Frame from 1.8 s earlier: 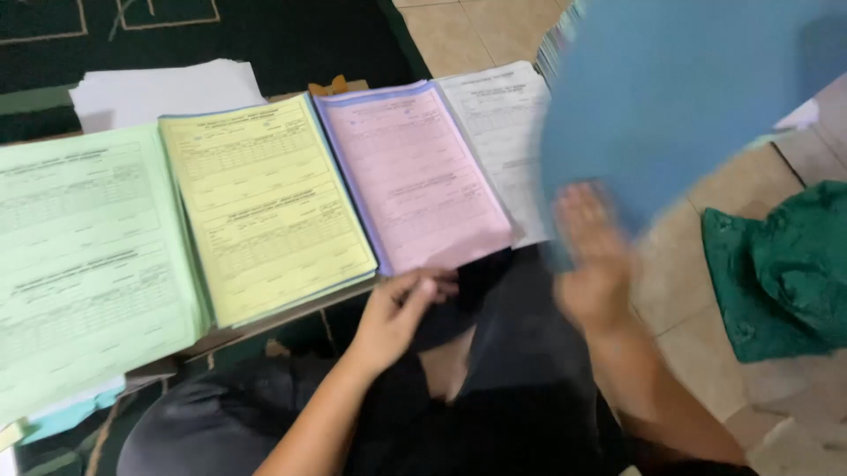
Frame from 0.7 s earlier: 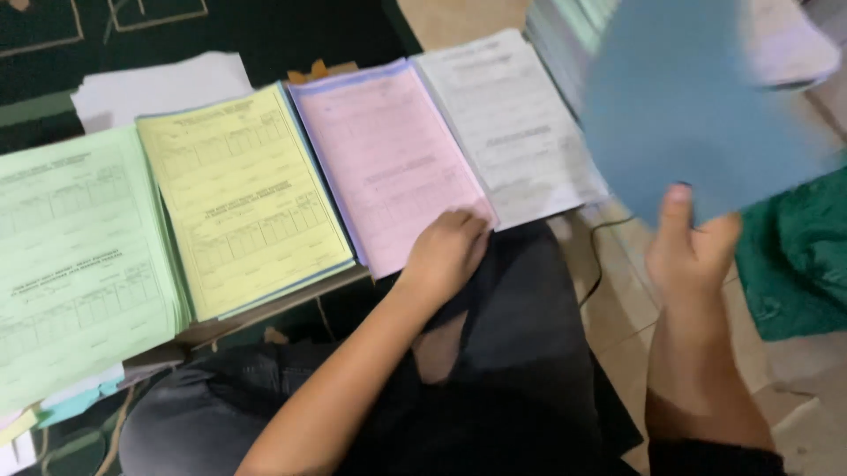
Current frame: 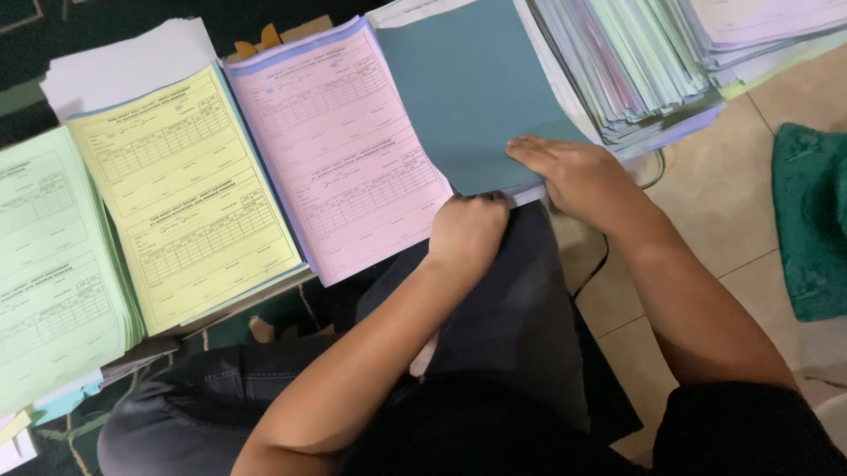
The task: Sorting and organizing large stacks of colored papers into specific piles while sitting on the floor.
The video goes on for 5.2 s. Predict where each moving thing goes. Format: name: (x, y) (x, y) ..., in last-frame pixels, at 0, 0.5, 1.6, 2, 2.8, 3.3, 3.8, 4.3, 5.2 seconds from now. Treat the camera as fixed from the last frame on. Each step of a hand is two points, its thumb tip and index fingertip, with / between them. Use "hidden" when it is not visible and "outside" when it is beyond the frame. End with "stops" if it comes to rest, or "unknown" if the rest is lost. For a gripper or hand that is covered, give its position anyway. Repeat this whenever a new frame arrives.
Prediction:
bundle of colored forms with blue cover sheet: (476, 95) (480, 92) (308, 152) (158, 145) (132, 232) outside outside (578, 70) (364, 113)
left hand: (487, 210)/(492, 210) (509, 190)/(507, 195) (314, 259)/(317, 264) (186, 306)/(174, 285) (166, 317)/(174, 320) (34, 377)/(36, 368) outside (503, 241)/(485, 225) (372, 287)/(365, 249)
right hand: (546, 158)/(511, 147) (524, 195)/(508, 165) (401, 234)/(373, 204) (261, 196)/(222, 167) (213, 302)/(204, 277) (43, 265)/(17, 246) (59, 325)/(62, 317) (590, 71)/(627, 64) (429, 175)/(401, 164)

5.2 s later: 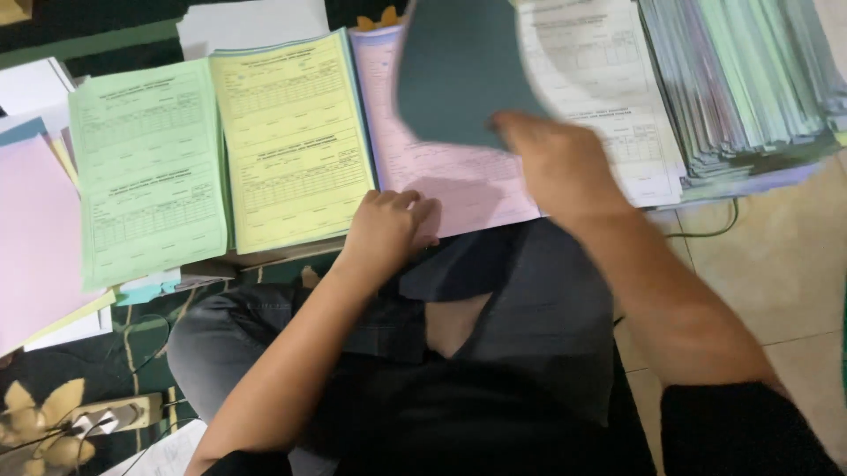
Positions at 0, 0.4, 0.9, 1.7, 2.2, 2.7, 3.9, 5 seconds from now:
bundle of colored forms with blue cover sheet: (470, 66) (417, 108) (394, 110) (225, 68) (246, 122) (226, 132) (203, 125) (125, 165)
left hand: (429, 242)/(430, 205) (406, 222)/(413, 218) (399, 207)/(404, 209) (284, 240)/(272, 224) (274, 236)/(262, 230) (269, 245)/(266, 241) (162, 266)/(135, 238) (133, 265)/(138, 256)
right hand: (516, 135)/(491, 121) (469, 197)/(439, 181) (450, 201)/(431, 186) (314, 144)/(279, 122) (296, 199)/(293, 188) (277, 187)/(285, 179) (242, 136)/(242, 120) (159, 224)/(170, 225)

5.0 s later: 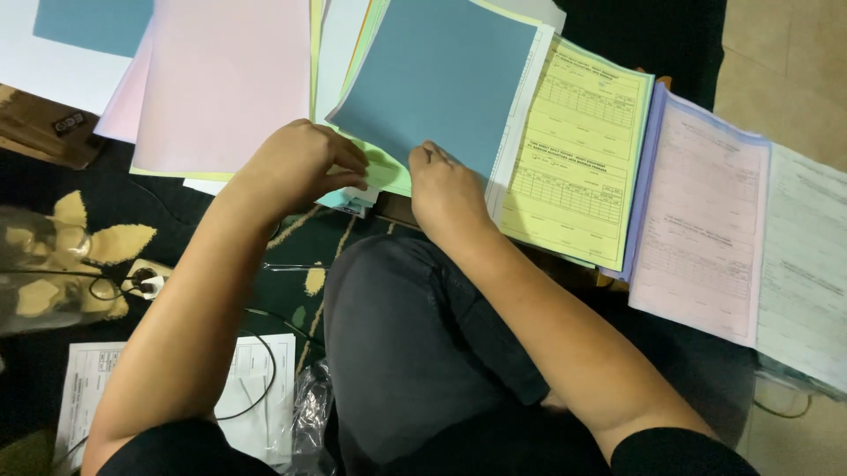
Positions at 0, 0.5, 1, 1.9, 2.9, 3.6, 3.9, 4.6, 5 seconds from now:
bundle of colored forms with blue cover sheet: (437, 86) (444, 94) (730, 140) outside (833, 278) (725, 216) (720, 106) (597, 154) (497, 52)
left hand: (357, 180)/(362, 172) (351, 171)/(358, 161) (708, 272)/(733, 260) (753, 374)/(759, 355) (809, 357)/(817, 346) (694, 283)/(696, 280) (512, 256)/(514, 218) (499, 175)/(502, 164) (386, 209)/(380, 164)
right hand: (420, 161)/(418, 165) (392, 178)/(423, 155) outside (823, 367)/(808, 334) (802, 370)/(796, 339) (708, 308)/(703, 314) (744, 220)/(732, 197) (640, 224)/(641, 230) (505, 139)/(498, 128)

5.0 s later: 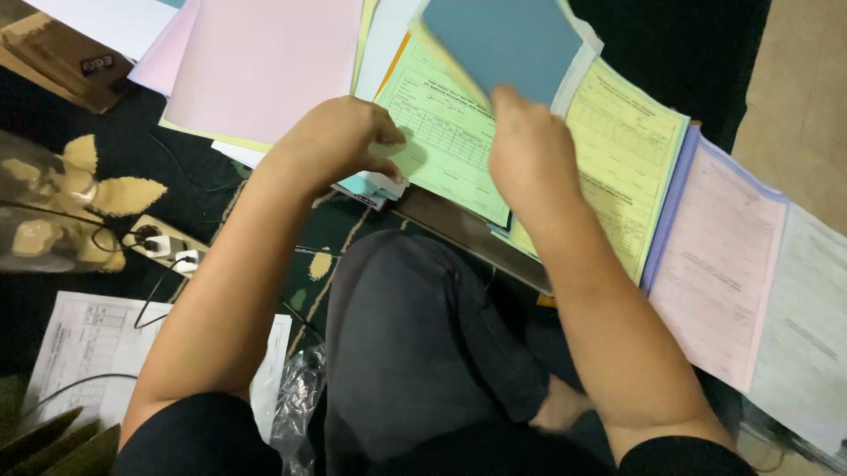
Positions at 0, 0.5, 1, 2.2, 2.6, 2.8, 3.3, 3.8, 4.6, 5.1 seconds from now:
bundle of colored forms with blue cover sheet: (510, 40) (503, 84) outside (761, 265) (757, 255) (811, 230) (604, 167) (605, 165) (481, 98) (506, 94)
left hand: (392, 184)/(391, 141) (492, 116)/(520, 95) (777, 380)/(784, 366) (660, 353)/(656, 331) (696, 327)/(708, 317) (560, 264)/(558, 233) (534, 272)/(525, 248) (555, 221)/(550, 207) (384, 188)/(394, 171) (453, 121)/(478, 117)
right hand: (511, 125)/(506, 114) (512, 125)/(502, 136) outside (744, 349)/(732, 326) (724, 349)/(729, 341) (846, 320)/outside (599, 262)/(585, 232) (637, 250)/(645, 244) (488, 168)/(484, 128) (502, 152)/(495, 171)

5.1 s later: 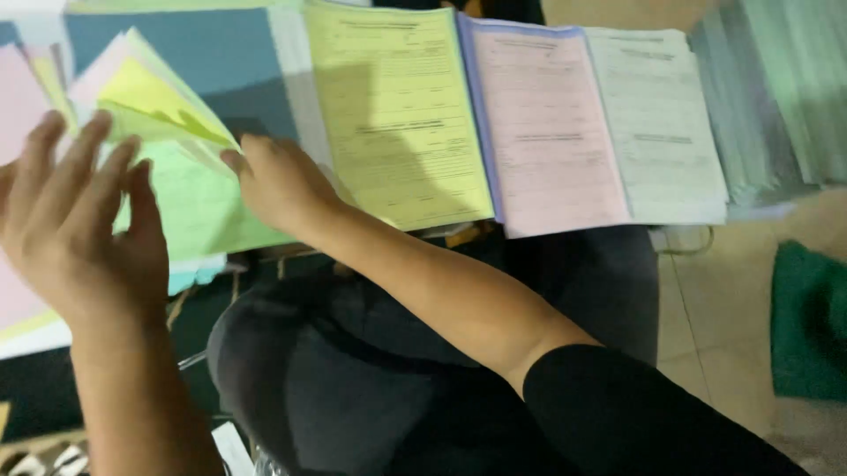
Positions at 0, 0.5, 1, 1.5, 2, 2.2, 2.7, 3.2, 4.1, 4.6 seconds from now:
bundle of colored forms with blue cover sheet: (185, 99) outside (705, 128) (635, 111) (588, 90) (435, 44) (424, 109) (400, 141) (195, 154) (391, 65)
left hand: (120, 168)/(133, 151) (666, 206)/(657, 207) (680, 211)/(681, 213) (560, 249)/(559, 236) (439, 227)/(410, 200) (382, 245)/(372, 223) (398, 247)/(380, 230) (387, 238)/(381, 237) (176, 282)/(180, 265) (586, 255)/(590, 240)
right hand: (230, 157)/(248, 174) outside (683, 220)/(685, 183) (641, 181)/(621, 164) (663, 128)/(660, 112) (500, 127)/(480, 118) (467, 199)/(490, 206) (466, 215)/(478, 210) (240, 235)/(252, 235) (540, 83)/(518, 88)

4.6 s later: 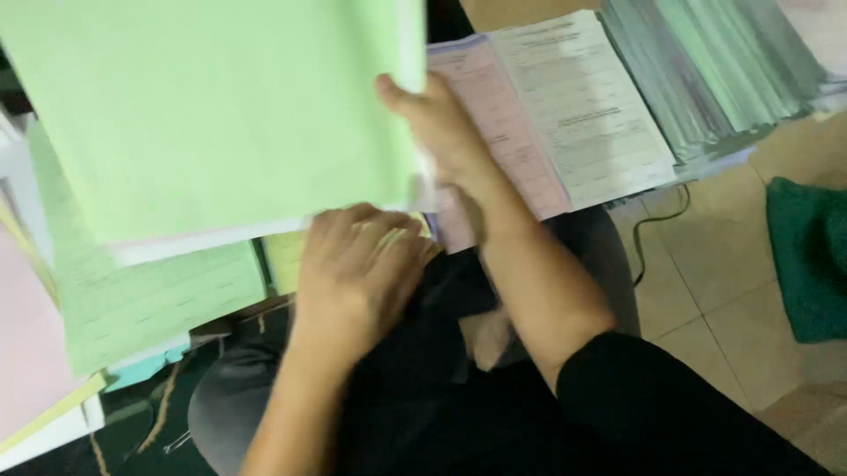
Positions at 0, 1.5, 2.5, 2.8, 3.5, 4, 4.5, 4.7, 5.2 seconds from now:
bundle of colored forms with blue cover sheet: (232, 106) (611, 105) (502, 138) (490, 130) (495, 131) (505, 134) (334, 130) (334, 155) (330, 158)
left hand: (427, 245)/(420, 230) (600, 193)/(597, 199) (476, 245)/(467, 239) (478, 248)/(470, 232) (482, 240)/(485, 237) (533, 265)/(510, 227) (350, 290)/(333, 278) (346, 290)/(333, 273) (328, 269)/(327, 268)
right hand: (382, 87)/(375, 94) (632, 187)/(604, 166) (543, 215)/(513, 201) (529, 210)/(506, 196) (534, 219)/(512, 205) (547, 235)/(527, 204) (399, 197)/(366, 191) (397, 238)/(368, 228) (396, 246)/(379, 224)

